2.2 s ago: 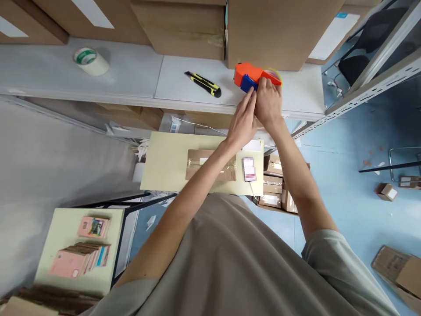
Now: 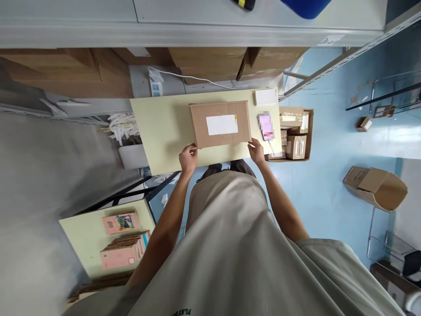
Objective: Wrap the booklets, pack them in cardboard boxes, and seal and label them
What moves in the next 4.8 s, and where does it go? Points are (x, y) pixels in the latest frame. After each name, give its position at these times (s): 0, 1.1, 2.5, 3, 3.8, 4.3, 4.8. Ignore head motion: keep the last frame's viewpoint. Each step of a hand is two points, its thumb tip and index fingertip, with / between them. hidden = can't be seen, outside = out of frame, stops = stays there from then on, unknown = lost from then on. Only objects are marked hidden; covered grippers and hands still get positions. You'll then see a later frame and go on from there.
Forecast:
white adhesive label: (266, 97) (266, 97) (263, 93) (251, 92) (249, 94) (265, 70) (286, 104)
left hand: (194, 150)/(197, 146) (253, 106)/(253, 102) (252, 97)/(250, 97) (245, 80)/(240, 85) (243, 85)/(242, 90) (257, 74)/(254, 81) (276, 119)/(269, 112)
right hand: (246, 142)/(245, 140) (273, 99)/(271, 101) (273, 94)/(268, 96) (254, 84)/(257, 95) (251, 90)/(255, 97) (250, 84)/(252, 96) (291, 103)/(283, 112)

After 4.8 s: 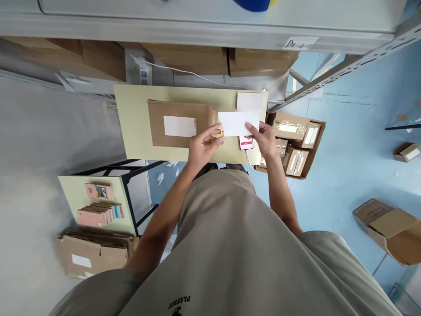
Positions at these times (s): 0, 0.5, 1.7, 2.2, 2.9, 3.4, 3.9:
white adhesive label: (239, 123) (236, 132) (82, 156) (85, 158) (122, 151) (157, 139) (167, 138)
left hand: (226, 137)/(223, 126) (217, 150)/(215, 151) (96, 168)/(103, 167) unknown
right hand: (245, 122)/(246, 128) (245, 132)/(245, 135) (92, 168)/(98, 171) (83, 161)/(109, 165) (118, 155)/(139, 158) (146, 154)/(152, 152) (189, 139)/(197, 140)

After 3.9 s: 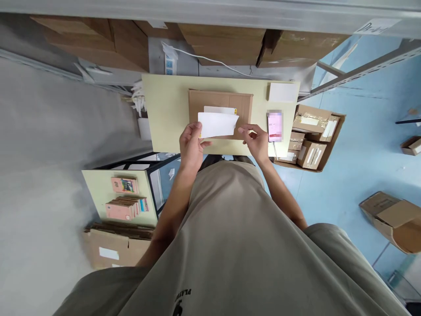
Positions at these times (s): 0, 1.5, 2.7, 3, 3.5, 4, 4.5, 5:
taped cardboard box: (220, 110) (220, 110) (220, 110) (220, 110) (220, 110) (220, 110) (220, 110) (218, 125)
white adhesive label: (218, 125) (220, 117) (220, 116) (218, 117) (222, 117) (224, 117) (224, 117) hidden
left hand: (203, 120)/(202, 126) (205, 110)/(204, 114) (206, 114)/(206, 117) (207, 114)/(207, 117) (209, 119)/(207, 118) (210, 123)/(204, 113) (188, 133)/(187, 122) (182, 122)/(183, 119)
right hand: (238, 127)/(241, 129) (236, 119)/(236, 124) (222, 118)/(223, 121) (217, 117)/(217, 119) (210, 106)/(210, 110) (208, 108)/(210, 110) (257, 133)/(255, 130) unknown

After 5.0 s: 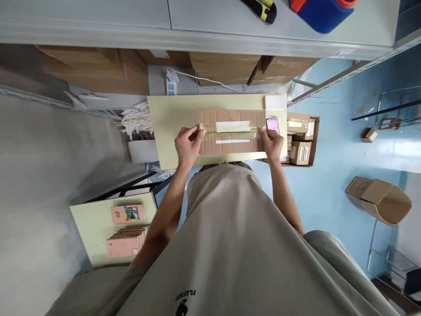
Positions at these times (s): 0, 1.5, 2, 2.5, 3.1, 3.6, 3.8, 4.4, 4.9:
taped cardboard box: (232, 132) (329, 148) (318, 164) (308, 151) (296, 157) stops
pink booklet: (123, 248) (123, 248) (123, 248) (123, 248) (123, 248) (123, 248) (123, 248) (123, 248) (130, 242)
left hand: (203, 132)/(201, 130) (322, 153)/(312, 145) (316, 170)/(309, 170) (314, 156)/(307, 155) (298, 169)/(289, 164) (192, 244)/(192, 227) (165, 271)/(167, 253) (131, 268)/(132, 263) (139, 248)/(139, 246)

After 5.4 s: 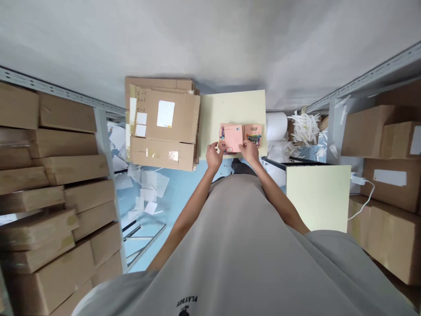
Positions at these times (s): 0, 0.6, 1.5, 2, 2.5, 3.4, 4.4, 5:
pink booklet: (234, 138) (273, 201) (363, 245) (318, 215) (308, 203) (369, 253) (371, 265) (379, 260)
left hand: (222, 148)/(219, 143) (264, 195)/(266, 195) (352, 250)/(347, 237) (320, 213)/(325, 208) unknown
right hand: (240, 145)/(239, 147) (278, 200)/(281, 193) (355, 250)/(347, 236) (318, 217)/(319, 213) (307, 210)/(307, 206) (367, 264)/(356, 248) (378, 277)/(362, 254) (379, 269)/(364, 250)

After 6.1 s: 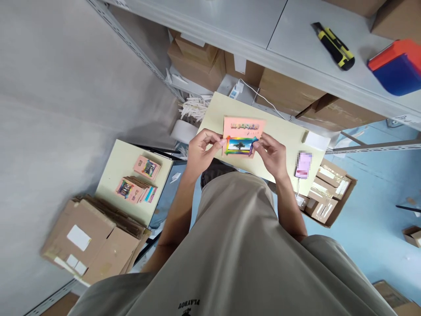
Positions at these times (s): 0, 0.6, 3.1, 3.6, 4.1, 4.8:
pink booklet: (242, 137) (236, 143) (218, 113) (218, 113) hidden hidden
left hand: (228, 141)/(219, 141) (226, 140)/(220, 152) (188, 141)/(189, 139) (194, 145)/(195, 144) unknown
right hand: (252, 143)/(249, 134) (249, 141)/(247, 154) (196, 121)/(198, 125) (202, 132)/(204, 132) (216, 137)/(217, 136) (209, 142)/(210, 141)

